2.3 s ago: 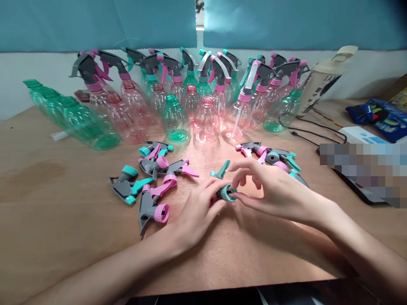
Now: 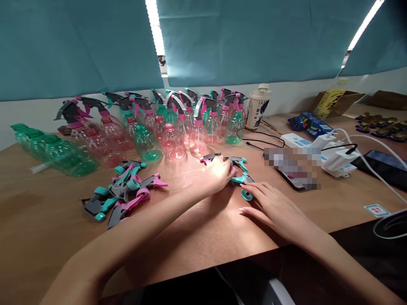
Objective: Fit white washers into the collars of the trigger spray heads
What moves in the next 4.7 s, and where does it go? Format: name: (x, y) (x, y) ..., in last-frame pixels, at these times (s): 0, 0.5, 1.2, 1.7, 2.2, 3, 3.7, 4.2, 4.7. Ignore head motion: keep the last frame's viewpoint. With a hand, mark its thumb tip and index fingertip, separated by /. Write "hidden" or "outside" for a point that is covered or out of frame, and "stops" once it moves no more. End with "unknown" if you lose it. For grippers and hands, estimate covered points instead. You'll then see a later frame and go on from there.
pink and grey trigger spray head: (232, 171) (209, 196) (182, 199) (175, 194) (174, 192) (167, 194) (173, 197) (176, 200) (170, 191)
pink and grey trigger spray head: (210, 158) (210, 158) (206, 163) (207, 178) (206, 179) (202, 175) stops
white washer: hidden hidden (188, 205) (184, 198) (182, 197) (179, 197) (184, 202) (182, 198) (180, 195)
left hand: (237, 170)/(230, 172) (215, 210)/(211, 195) (189, 209)/(192, 197) (185, 204)/(187, 189) (186, 203)/(187, 193) (182, 203)/(183, 195) (184, 209)/(188, 196) (185, 213)/(192, 200) (181, 203)/(184, 194)
right hand: (243, 209)/(240, 189) (241, 209)/(238, 185) (198, 171)/(196, 159) (196, 165)/(200, 169) (196, 180)/(198, 181) (181, 202)/(180, 195) (181, 209)/(182, 201) (183, 203)/(187, 205) (182, 206)/(188, 206)

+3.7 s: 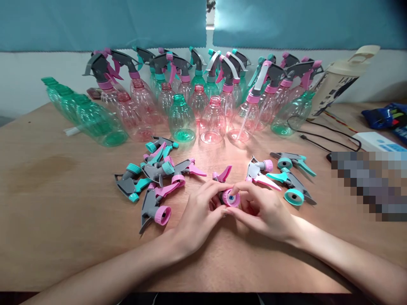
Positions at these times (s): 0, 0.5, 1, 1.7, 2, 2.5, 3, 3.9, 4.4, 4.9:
pink and grey trigger spray head: (227, 194) (229, 198) (219, 185) (226, 192) (226, 193) (226, 191) stops
white washer: (231, 198) (227, 193) (224, 188) (231, 196) (232, 196) (230, 195) stops
left hand: (229, 206)/(237, 192) (229, 211)/(239, 197) (225, 198)/(229, 188) (227, 205)/(236, 191) (229, 205)/(236, 192) (226, 203)/(234, 189) (227, 202)/(233, 189) (229, 202)/(233, 191) (228, 200)/(229, 192) (223, 202)/(232, 190)
right hand: (230, 208)/(231, 198) (233, 202)/(234, 203) (235, 206)/(237, 206) (237, 203)/(235, 194) (234, 206)/(233, 194) (233, 208)/(234, 195) (234, 204)/(232, 192) (233, 205)/(234, 193) (231, 202)/(226, 190) (231, 206)/(230, 191)

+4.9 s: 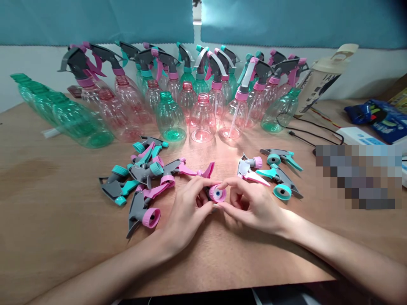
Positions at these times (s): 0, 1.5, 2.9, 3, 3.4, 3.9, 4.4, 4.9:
pink and grey trigger spray head: (214, 190) (203, 177) (222, 196) (222, 196) (222, 196) (220, 195) stops
white washer: (218, 193) (228, 196) (226, 199) (226, 199) (226, 200) (224, 198) stops
left hand: (213, 201)/(221, 190) (214, 187)/(207, 177) (222, 208)/(230, 199) (222, 209)/(231, 200) (225, 208)/(232, 197) (217, 205)/(228, 194) stops
right hand: (220, 205)/(219, 191) (230, 196)/(236, 195) (221, 200)/(221, 181) (221, 202)/(220, 181) (235, 195)/(238, 187) (237, 200)/(234, 197) (232, 196)/(231, 198) (227, 197)/(227, 196)

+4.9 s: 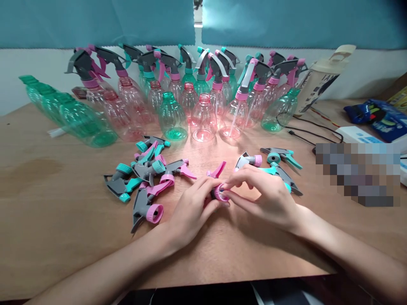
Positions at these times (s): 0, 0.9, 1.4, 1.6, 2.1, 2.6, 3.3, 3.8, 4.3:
pink and grey trigger spray head: (219, 190) (219, 189) (222, 188) (223, 190) (191, 172) (170, 155) (175, 151) stops
teal and grey trigger spray head: (284, 178) (284, 178) (284, 178) (284, 178) (284, 178) (286, 180) (288, 184) (278, 215) (210, 192)
pink and grey trigger spray head: (247, 162) (247, 162) (247, 162) (247, 162) (247, 162) (247, 162) (247, 162) (247, 162) (232, 181)
teal and grey trigger spray head: (279, 155) (279, 155) (279, 155) (279, 155) (279, 155) (279, 155) (279, 155) (273, 155) (248, 166)
white washer: (223, 192) (222, 191) (225, 191) (225, 194) (194, 177) hidden hidden hidden hidden
left hand: (220, 200)/(228, 190) (220, 198)/(231, 184) (222, 199)/(231, 182) (224, 203)/(232, 184) (196, 190)/(203, 166) (165, 155)/(178, 150) (289, 192)/(285, 180) (275, 237)/(282, 233) (216, 202)/(221, 189)
right hand: (228, 193)/(228, 191) (230, 192)/(227, 195) (238, 185)/(236, 170) (240, 186)/(244, 173) (247, 191)/(247, 184) (246, 204)/(242, 200) (304, 181)/(299, 177) (261, 166)/(264, 141) (233, 194)/(229, 168)

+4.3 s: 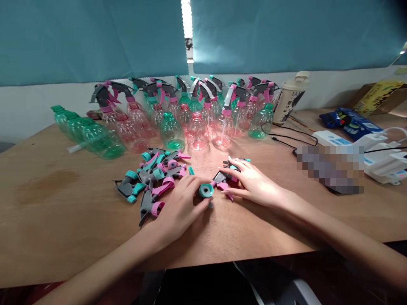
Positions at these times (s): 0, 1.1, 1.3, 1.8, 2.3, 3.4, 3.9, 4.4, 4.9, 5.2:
teal and grey trigger spray head: (203, 188) (212, 180) (213, 179) (211, 179) (214, 182) (213, 183) (212, 182) (213, 182) (215, 185) (215, 185)
pink and grey trigger spray head: (222, 180) (236, 165) stops
teal and grey trigger spray head: (235, 167) (247, 157) stops
white washer: (206, 191) (219, 184) (219, 184) (217, 185) (220, 188) (220, 187) stops
left hand: (208, 196)/(212, 185) (216, 189)/(218, 180) (219, 189)/(220, 179) (215, 190)/(218, 180) (215, 192)/(223, 179) (217, 193)/(222, 182) (215, 192)/(222, 180) (215, 193)/(222, 182) (220, 195)/(226, 185) (220, 195)/(223, 185)
right hand: (224, 191)/(220, 170) (224, 185)/(222, 182) (226, 185)/(224, 184) (221, 191)/(215, 182) (220, 197)/(218, 186) (218, 193)/(225, 190) (224, 189)/(222, 184) (220, 198)/(217, 187) (216, 201)/(221, 196) (215, 197)/(222, 196)

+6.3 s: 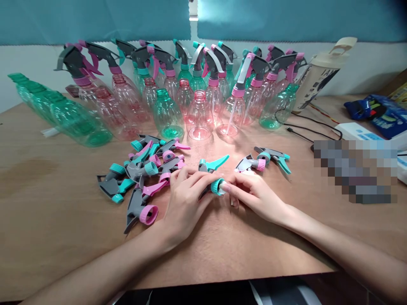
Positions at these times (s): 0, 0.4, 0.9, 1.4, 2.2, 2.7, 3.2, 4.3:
white washer: (223, 187) (230, 183) (225, 191) stops
left hand: (216, 190)/(221, 180) (214, 192)/(223, 181) (218, 196)/(227, 185) (216, 196)/(225, 185) (215, 195)/(224, 184) (214, 194)/(224, 184) (216, 195)/(226, 185) (220, 197)/(227, 184)
right hand: (222, 187)/(233, 200) (235, 182)/(236, 193) (226, 192)/(231, 196) (226, 192)/(233, 192) (232, 191)/(232, 189) (233, 191)/(221, 193) (231, 194)/(224, 191) (229, 189)/(223, 189)

